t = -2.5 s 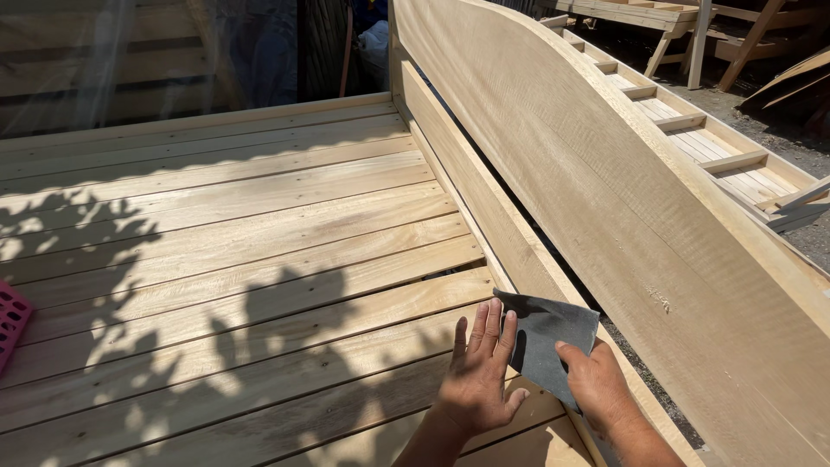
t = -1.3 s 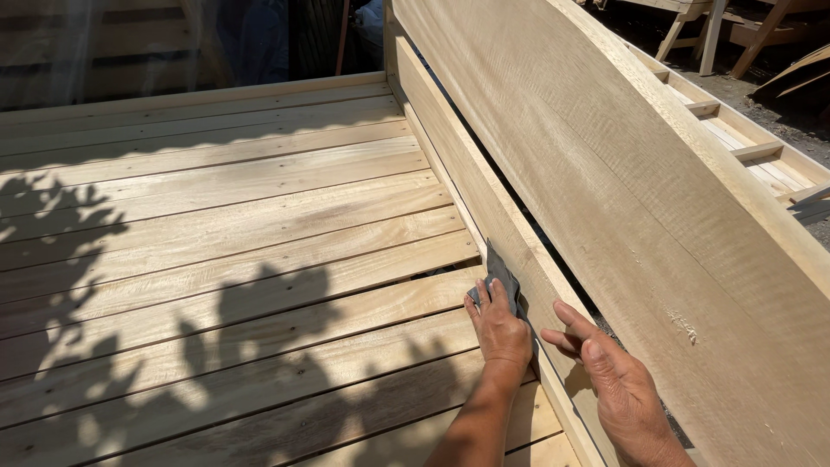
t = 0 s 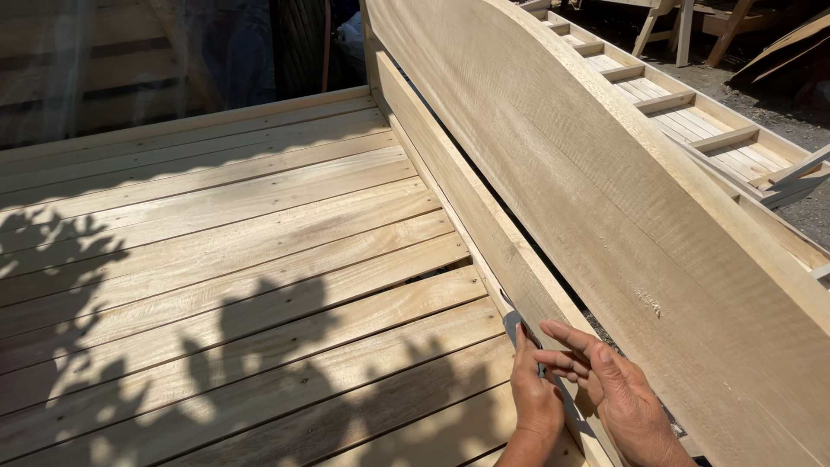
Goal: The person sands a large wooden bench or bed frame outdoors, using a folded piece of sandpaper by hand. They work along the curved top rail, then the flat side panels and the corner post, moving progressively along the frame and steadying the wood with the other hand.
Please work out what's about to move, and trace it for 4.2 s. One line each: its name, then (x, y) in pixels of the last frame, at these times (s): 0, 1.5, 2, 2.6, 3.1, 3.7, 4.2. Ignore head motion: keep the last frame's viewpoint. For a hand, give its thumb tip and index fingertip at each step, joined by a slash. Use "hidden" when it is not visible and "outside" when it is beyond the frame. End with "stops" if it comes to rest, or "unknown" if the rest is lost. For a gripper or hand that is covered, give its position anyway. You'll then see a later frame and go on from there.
folded dark gray sandpaper: (515, 330) (441, 313) stops
left hand: (538, 347)/(523, 320) (473, 276)/(472, 271) (487, 275)/(484, 277) (479, 271)/(478, 268) (485, 274)/(481, 272) (474, 260)/(476, 263) (487, 271)/(484, 271)
right hand: (603, 337)/(555, 327) (585, 341)/(540, 336) (557, 341)/(523, 337) stops

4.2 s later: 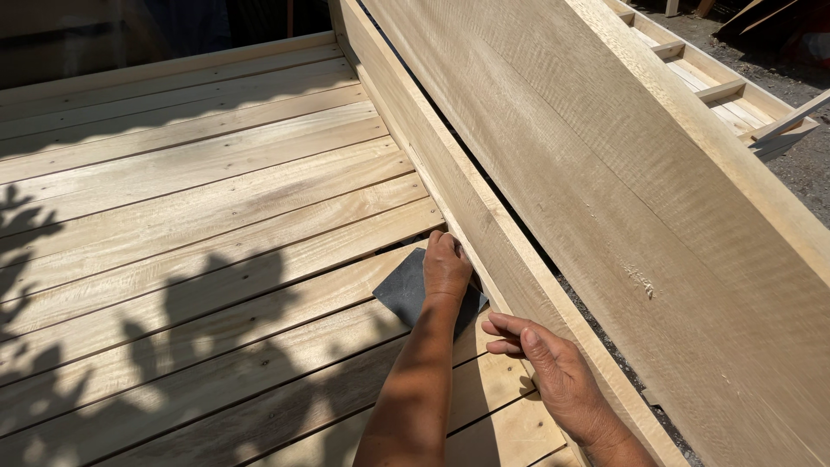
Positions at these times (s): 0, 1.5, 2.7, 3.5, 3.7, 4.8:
folded dark gray sandpaper: (415, 289) (442, 286) (443, 220) (491, 258) (457, 193) (496, 233)
left hand: (462, 244)/(458, 245) (438, 320)/(440, 288) (455, 222)/(467, 232) (515, 271)/(492, 238) (471, 195)/(449, 178) (510, 245)/(489, 222)
right hand: (530, 324)/(494, 321) (514, 328)/(493, 321) (518, 325)/(494, 317) (561, 312)/(511, 307) (561, 312)/(515, 309) (606, 323)/(546, 314)

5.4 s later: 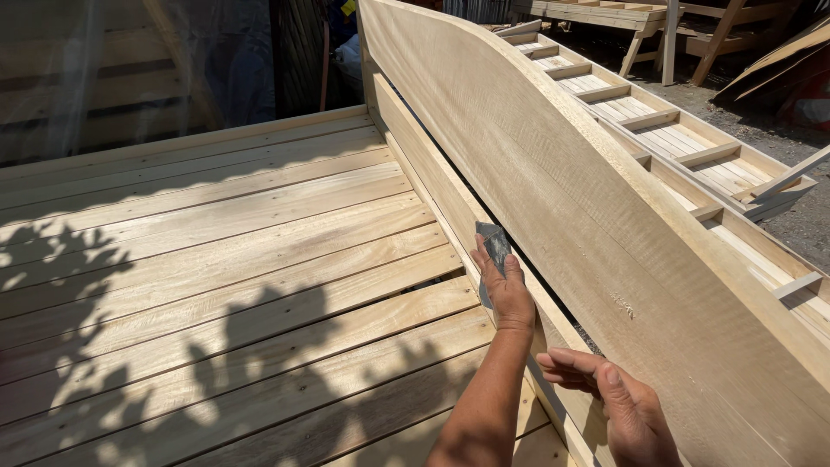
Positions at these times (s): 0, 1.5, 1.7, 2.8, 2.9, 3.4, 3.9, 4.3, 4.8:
folded dark gray sandpaper: (493, 249) (554, 365) (569, 394) outside outside outside outside outside outside
left hand: (511, 254)/(479, 236) (563, 362)/(542, 351) (575, 382)/(575, 368) outside outside outside outside outside outside
right hand: (611, 359)/(559, 355) (744, 450)/(637, 422) outside/(666, 447) outside outside outside outside outside outside

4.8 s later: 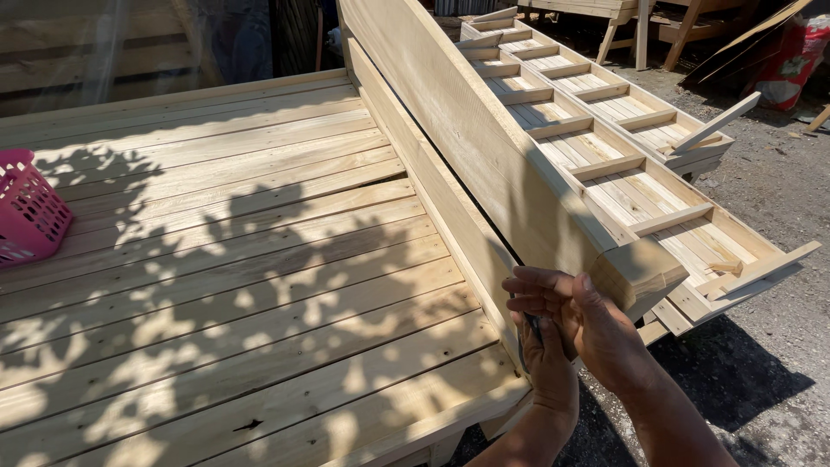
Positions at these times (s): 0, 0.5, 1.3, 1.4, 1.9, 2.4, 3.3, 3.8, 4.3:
folded dark gray sandpaper: (527, 332) (504, 292) (437, 173) (448, 191) (436, 174) (406, 133) (473, 203) (461, 172) (419, 115)
left hand: (541, 314)/(535, 292) (529, 288)/(506, 269) (450, 166)/(428, 158) (463, 184)/(438, 172) (448, 172)/(427, 159) (413, 124)/(401, 120) (482, 193)/(471, 174) (489, 181)/(477, 153) (428, 108)/(421, 101)
right hand: (586, 270)/(517, 276) (572, 249)/(514, 261) (551, 227)/(504, 238) (544, 217)/(495, 227) (519, 197)/(477, 210) (516, 218)/(477, 232) (543, 200)/(495, 219) (520, 187)/(490, 200) (514, 184)/(485, 197)

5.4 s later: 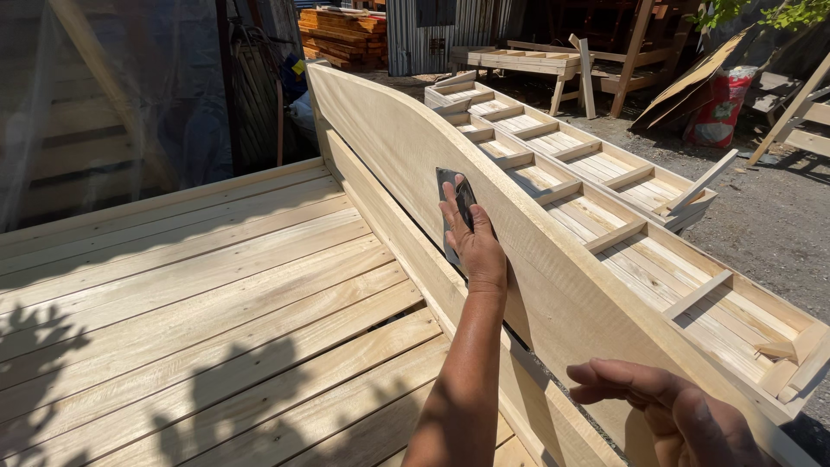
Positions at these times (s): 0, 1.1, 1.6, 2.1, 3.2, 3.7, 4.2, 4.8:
folded dark gray sandpaper: (456, 208) (501, 281) (506, 295) (513, 294) (428, 224) (413, 204) (445, 189) (473, 164)
left hand: (479, 207)/(452, 183) (531, 301)/(501, 262) (531, 317)/(513, 272) (535, 326)/(527, 283) (439, 219)/(424, 215) (422, 195)/(407, 186) (464, 192)/(444, 168) (501, 169)/(486, 130)
right hand: (689, 384)/(602, 373) (692, 399)/(608, 397) (714, 456)/(660, 411) (707, 429)/(641, 390) (686, 396)/(603, 406) unknown

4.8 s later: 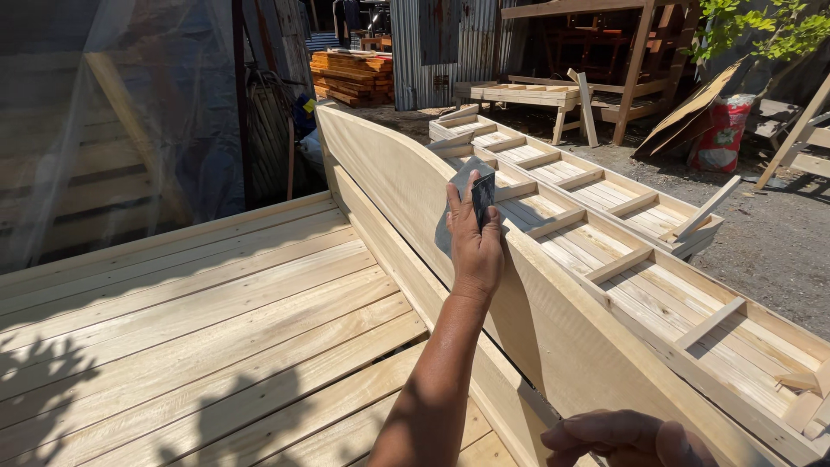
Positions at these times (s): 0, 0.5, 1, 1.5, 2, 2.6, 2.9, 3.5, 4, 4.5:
folded dark gray sandpaper: (471, 200) (476, 216) (476, 218) (492, 230) (464, 217) (487, 228) (485, 216) (439, 166) (440, 177) (598, 329)
left hand: (497, 204)/(482, 167) (514, 220)/(510, 190) (515, 224)/(516, 196) (533, 240)/(537, 219) (514, 219)/(518, 209) (536, 230)/(538, 218) (518, 223)/(524, 213) (457, 152)/(461, 146) (471, 156)/(473, 156) (641, 368)/(651, 343)
right hand: (672, 412)/(582, 425) (685, 385)/(593, 381) (693, 367)/(637, 335) (702, 300)/(660, 282) (745, 304)/(690, 289) (685, 298)/(639, 283) (598, 305)/(595, 286) (561, 303)/(574, 273) (548, 275)/(556, 253) (650, 378)/(660, 367)

